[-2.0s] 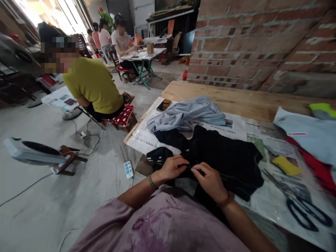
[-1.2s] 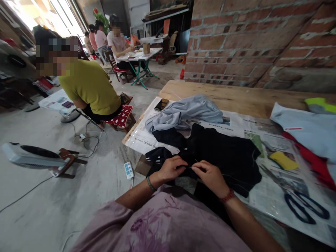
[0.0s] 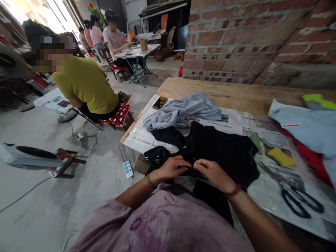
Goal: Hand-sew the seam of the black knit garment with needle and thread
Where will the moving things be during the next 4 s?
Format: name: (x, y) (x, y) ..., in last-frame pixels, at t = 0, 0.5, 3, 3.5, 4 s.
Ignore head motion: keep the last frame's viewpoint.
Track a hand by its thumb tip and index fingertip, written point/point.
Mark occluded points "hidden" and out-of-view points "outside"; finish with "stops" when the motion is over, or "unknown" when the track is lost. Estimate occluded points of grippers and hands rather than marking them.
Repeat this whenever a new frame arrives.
left hand: (187, 169)/(192, 167) (189, 168)/(192, 168) (178, 158)/(182, 155) (178, 157)/(181, 156) (184, 167)/(187, 165)

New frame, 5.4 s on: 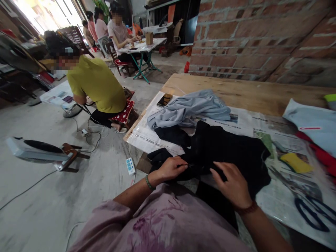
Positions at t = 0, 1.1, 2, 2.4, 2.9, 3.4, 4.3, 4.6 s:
sewing needle with thread: (212, 165) (244, 166) (245, 166) (245, 167) (246, 167) (254, 173) (253, 168) (252, 168)
left hand: (187, 167)/(189, 167) (155, 142)/(156, 142) (205, 176)/(204, 173) (203, 165)/(203, 165) (203, 162)/(204, 164) (205, 166)/(204, 168) (207, 169)/(207, 171) (206, 170)/(204, 173)
right hand: (211, 172)/(211, 166) (247, 167)/(244, 167) (246, 167)/(242, 167) (247, 168)/(243, 167) (248, 169)/(245, 168) (259, 175)/(254, 172) (257, 170)/(252, 168) (256, 170)/(251, 168)

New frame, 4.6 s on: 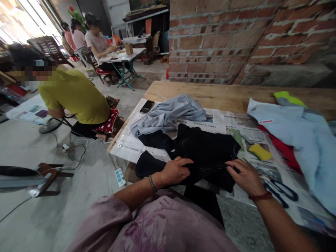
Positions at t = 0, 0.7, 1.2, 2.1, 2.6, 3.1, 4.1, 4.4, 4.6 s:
sewing needle with thread: (225, 165) (231, 158) (193, 182) (192, 172) (191, 172) (190, 170) stops
left hand: (187, 173)/(186, 175) (186, 168)/(187, 167) (187, 169)/(190, 169) (186, 169)/(190, 168) (185, 169)/(190, 168) (185, 170)/(190, 170) (186, 168)/(188, 167) stops
right hand: (228, 165)/(225, 164) (233, 163)/(229, 156) (195, 180)/(193, 180) (195, 176)/(190, 174) (193, 176)/(189, 174) (191, 174)/(187, 173) stops

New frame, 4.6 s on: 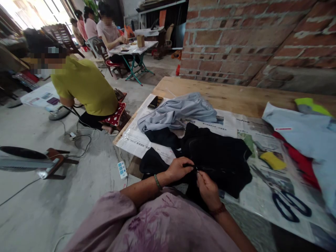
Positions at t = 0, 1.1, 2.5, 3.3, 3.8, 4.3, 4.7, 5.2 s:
sewing needle with thread: (197, 169) (196, 169) (197, 173) (193, 164) (193, 167) (193, 164) stops
left hand: (192, 168)/(195, 166) (195, 167)/(195, 168) (195, 172)/(197, 172) (191, 171)/(195, 172) (192, 170)/(194, 170) (191, 168)/(193, 167) (192, 170)/(194, 169) (193, 170)/(195, 171)
right hand: (197, 174)/(193, 173) (196, 174)/(192, 173) (197, 174)/(195, 179) (194, 162)/(195, 168) (193, 164)/(194, 167) (193, 161)/(194, 163) (194, 164)/(195, 166) (194, 163)/(195, 167)

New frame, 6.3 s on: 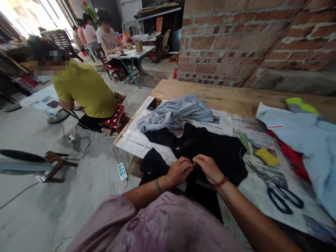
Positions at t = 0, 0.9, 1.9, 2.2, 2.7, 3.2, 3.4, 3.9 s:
sewing needle with thread: (194, 162) (195, 163) (199, 158) (202, 152) (198, 159) (203, 157) (205, 155) (208, 155)
left hand: (192, 168)/(194, 169) (194, 171)/(195, 172) (196, 177)/(196, 180) (193, 172)/(194, 173) (191, 171)/(193, 166) stops
right hand: (193, 159)/(194, 163) (194, 158)/(195, 162) (198, 153)/(199, 156) (204, 150)/(204, 152) (206, 166)/(196, 161) (206, 158)/(203, 156) (208, 154)/(206, 153) (213, 161)/(206, 160)

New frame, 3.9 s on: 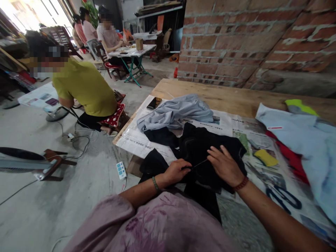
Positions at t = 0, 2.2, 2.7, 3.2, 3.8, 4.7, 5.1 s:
sewing needle with thread: (208, 155) hidden hidden (216, 154) (203, 147) (212, 165) (226, 165)
left hand: (189, 170)/(193, 167) (174, 159)/(177, 158) (174, 159)/(177, 157) (179, 165)/(182, 164) (180, 163)/(183, 162) (184, 171)/(188, 169) (150, 162)/(151, 162)

